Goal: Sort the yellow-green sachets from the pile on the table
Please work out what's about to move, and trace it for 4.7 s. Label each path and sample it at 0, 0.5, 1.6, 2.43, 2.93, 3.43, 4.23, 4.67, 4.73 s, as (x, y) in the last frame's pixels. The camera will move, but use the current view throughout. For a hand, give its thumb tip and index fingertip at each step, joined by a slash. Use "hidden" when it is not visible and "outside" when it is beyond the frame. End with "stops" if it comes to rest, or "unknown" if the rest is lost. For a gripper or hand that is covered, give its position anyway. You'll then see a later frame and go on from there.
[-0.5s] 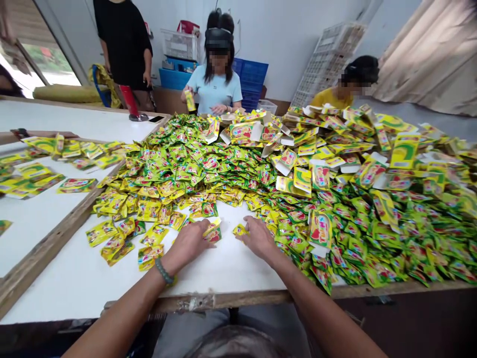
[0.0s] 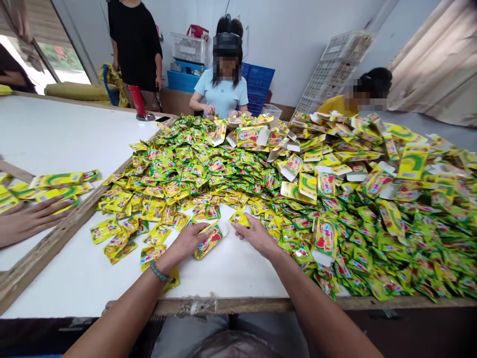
yellow watermelon-print carton: (210, 241) (208, 238) (206, 231) (207, 231) hidden hidden hidden hidden hidden
yellow watermelon-print carton: (290, 190) (290, 190) (290, 190) (290, 190) (290, 190) (299, 188) (207, 221) (209, 225) (208, 225)
small yellow sachet: (239, 218) (223, 221) hidden hidden hidden hidden hidden hidden hidden
left hand: (215, 231)/(217, 232) (212, 229)/(216, 224) (211, 224)/(211, 220) (216, 219)/(216, 215) unknown
right hand: (232, 227)/(236, 223) (220, 225)/(223, 221) (235, 209)/(235, 202) (222, 222)/(217, 212) (245, 206)/(245, 195) (291, 193)/(283, 188) (239, 200)/(234, 197) (240, 201)/(234, 196) (242, 198)/(237, 194)

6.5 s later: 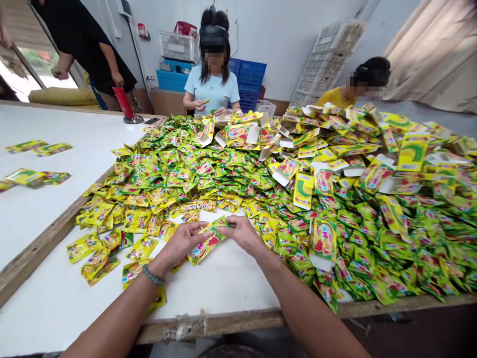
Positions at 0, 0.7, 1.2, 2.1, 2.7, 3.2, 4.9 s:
yellow watermelon-print carton: (206, 244) (194, 248) hidden hidden hidden hidden hidden
yellow watermelon-print carton: (323, 242) (323, 242) (278, 244) (217, 247) (221, 251) (220, 252) (220, 247)
right hand: (216, 229)/(223, 233) (208, 231)/(211, 213) unknown

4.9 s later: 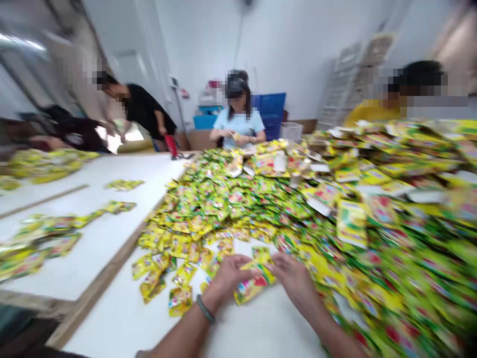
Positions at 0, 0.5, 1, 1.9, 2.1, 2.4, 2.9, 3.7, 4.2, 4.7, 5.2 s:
yellow watermelon-print carton: (322, 197) (322, 197) (322, 197) (322, 197) (322, 197) (322, 197) (322, 197) (322, 197) (322, 197) (326, 191) (273, 246)
small green sachet: hidden hidden hidden (284, 240) (284, 240) (284, 246) (282, 255) (280, 251) (317, 239) (427, 242) (304, 251)
small yellow sachet: hidden hidden hidden hidden hidden (226, 244) (253, 255) (261, 251) hidden hidden hidden
left hand: (260, 272)/(257, 269) (258, 274)/(252, 264) (256, 268)/(251, 261) unknown

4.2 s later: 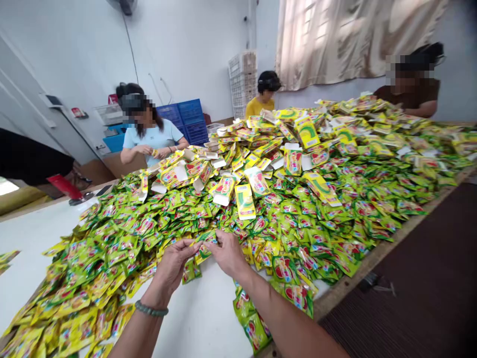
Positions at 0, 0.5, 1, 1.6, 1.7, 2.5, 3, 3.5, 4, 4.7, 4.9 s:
yellow watermelon-print carton: (223, 191) (225, 186) (184, 264) (166, 272) (171, 267) (174, 270) (185, 283) (185, 283) (190, 291) (184, 288) (182, 297)
small green sachet: (209, 240) (266, 207) (199, 258) (170, 298) (174, 287) (196, 247) (190, 272) (198, 246) (195, 264) hidden hidden
left hand: (200, 244)/(198, 243) (236, 196)/(221, 179) (178, 281)/(188, 241) (171, 271)/(171, 259) (170, 272)/(172, 260) (168, 270)/(177, 258) (168, 267)/(194, 271) (187, 282)/(188, 273) (193, 282)/(195, 273) (184, 279)/(187, 269) (185, 286)/(187, 276)
right hand: (203, 242)/(208, 246) (259, 203)/(258, 202) (198, 258)/(194, 246) (178, 295)/(172, 286) (179, 285)/(177, 279) (198, 248)/(201, 249) (194, 265)/(195, 256) (202, 241)/(208, 243) (195, 261)/(203, 263) (187, 269)/(188, 251) (183, 284)/(180, 259)

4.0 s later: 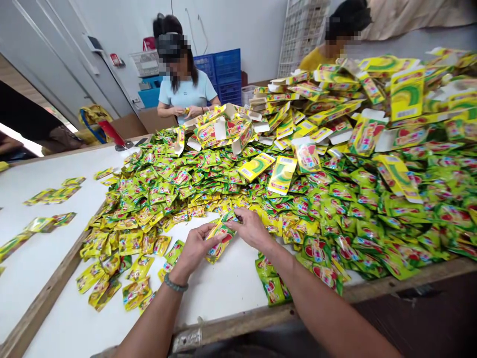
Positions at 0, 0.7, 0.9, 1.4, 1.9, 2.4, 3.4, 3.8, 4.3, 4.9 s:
yellow watermelon-print carton: (219, 242) (214, 238) (211, 245) (213, 234) (166, 240) hidden hidden hidden hidden hidden
yellow watermelon-print carton: (256, 166) (256, 166) (256, 166) (256, 166) (256, 166) (256, 166) (256, 166) (256, 166) (258, 165) (209, 206)
small green sachet: hidden hidden hidden hidden hidden (179, 260) (214, 227) (216, 220) (235, 207) (243, 196)
small yellow sachet: hidden hidden hidden hidden hidden hidden (197, 230) (207, 225) hidden hidden
left hand: (225, 235)/(226, 229) (218, 231)/(219, 223) (219, 236)/(219, 229) (216, 233)/(216, 223) (163, 238)/(167, 228) (35, 237)/(9, 237) (194, 232)/(190, 228) (209, 225)/(206, 219) (255, 166)/(242, 159) (218, 209)/(217, 206)
right hand: (228, 219)/(235, 223) (221, 223)/(223, 208) (216, 235)/(214, 213) (217, 223)/(225, 205) (187, 224)/(187, 207) (182, 261)/(174, 255) (211, 227)/(213, 221) (215, 218)/(219, 221) (230, 208)/(232, 207) (239, 192)/(237, 191)

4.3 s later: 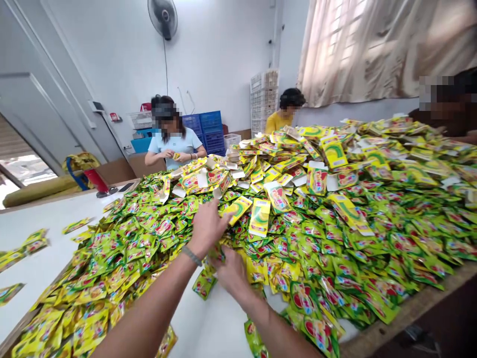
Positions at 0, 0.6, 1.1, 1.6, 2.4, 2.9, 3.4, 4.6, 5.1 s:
yellow watermelon-print carton: (237, 209) (190, 258) (198, 290) (191, 290) (189, 296) (179, 307) hidden hidden hidden
small green sachet: (217, 256) (222, 245) (211, 265) (204, 266) hidden hidden hidden hidden hidden
small yellow-green sachets: hidden hidden hidden hidden hidden hidden (210, 263) (203, 266) (223, 241)
left hand: (232, 213)/(221, 206) (198, 262)/(198, 257) (197, 288)/(201, 278) (194, 282)/(198, 276) (189, 285)/(195, 277) (179, 290)/(181, 281) unknown
right hand: (212, 257)/(214, 256) (217, 242)/(217, 239) (205, 267)/(216, 271) (204, 259)/(208, 262) (195, 272)/(191, 278) (188, 284)/(188, 283) (213, 272)/(210, 255) (207, 262)/(208, 249) (217, 246)/(219, 243)

